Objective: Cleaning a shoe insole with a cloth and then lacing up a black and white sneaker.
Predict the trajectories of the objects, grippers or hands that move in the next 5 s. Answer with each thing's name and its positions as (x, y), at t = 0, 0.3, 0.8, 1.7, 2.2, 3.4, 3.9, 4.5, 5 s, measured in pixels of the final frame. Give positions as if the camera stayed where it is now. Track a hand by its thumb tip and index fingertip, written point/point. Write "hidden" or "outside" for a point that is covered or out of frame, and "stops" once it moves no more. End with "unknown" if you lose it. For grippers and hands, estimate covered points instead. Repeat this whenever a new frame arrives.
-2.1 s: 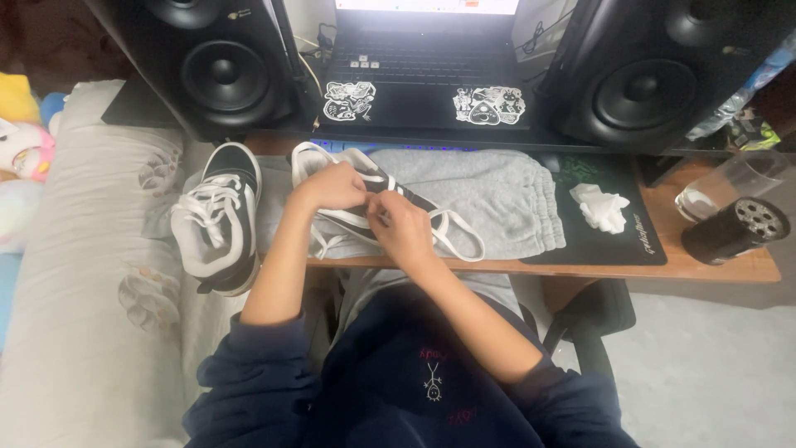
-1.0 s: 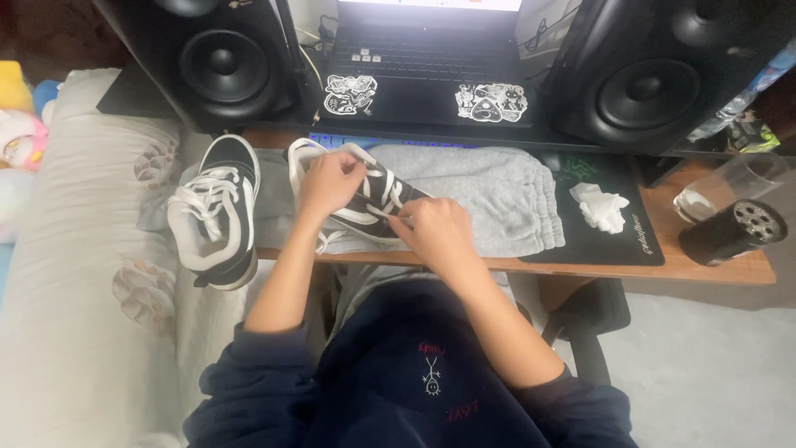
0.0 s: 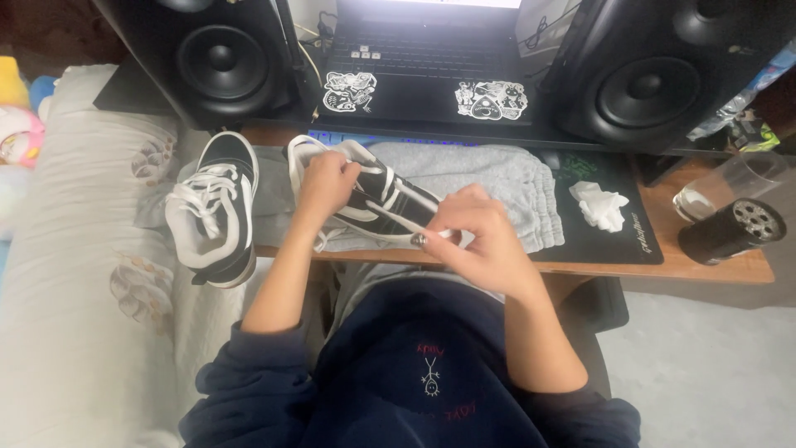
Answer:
white shoelace: (391, 209) (389, 209) (388, 208) (381, 199) (387, 202) (382, 190) (383, 188) (376, 173) (402, 169)
left hand: (354, 167)/(345, 186) (351, 163)/(346, 178) (364, 166)/(355, 176) (342, 148)/(326, 140) (360, 185)/(370, 170) (376, 135)/(388, 128) (373, 131)/(383, 126) (357, 107)/(355, 89) (414, 150)/(420, 116)
right hand: (416, 235)/(423, 254) (405, 241)/(421, 252) (418, 240)/(419, 244) (412, 235)/(421, 240) (413, 232)/(420, 234) (414, 233)/(404, 238) (415, 236)/(410, 249) (421, 225)/(403, 230) (400, 181)/(405, 189)

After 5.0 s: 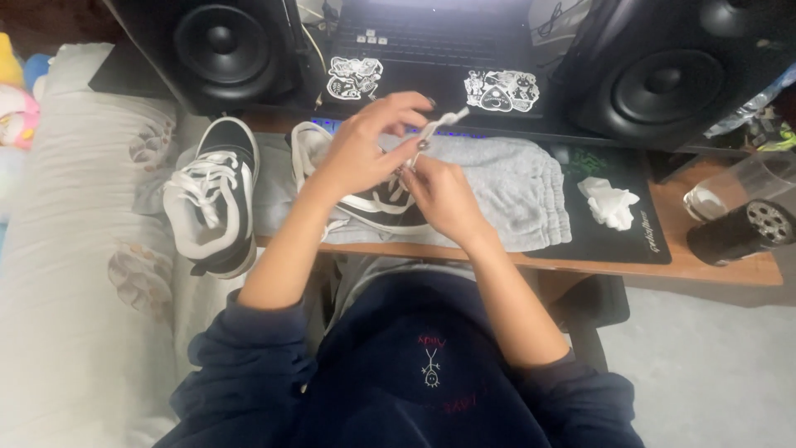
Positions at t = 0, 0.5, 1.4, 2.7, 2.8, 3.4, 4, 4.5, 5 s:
white shoelace: (408, 162) (396, 179) (388, 188) (387, 191) (389, 189) (391, 192) (382, 199) (378, 200) (375, 204)
left hand: (421, 143)/(429, 107) (378, 183)/(386, 182) (367, 149)/(376, 139) (379, 193)/(361, 188) (380, 192)/(364, 187) (374, 195)/(369, 198) (368, 201)/(374, 198) (366, 196)/(371, 200) (365, 194)/(364, 189)
right hand: (405, 174)/(410, 182) (401, 158)/(411, 181) (414, 202)/(393, 203) (406, 199)/(400, 197) (407, 199)/(401, 197) (408, 194)/(402, 191) (396, 173)/(387, 169) (385, 188)/(371, 189) (377, 184)/(380, 183)

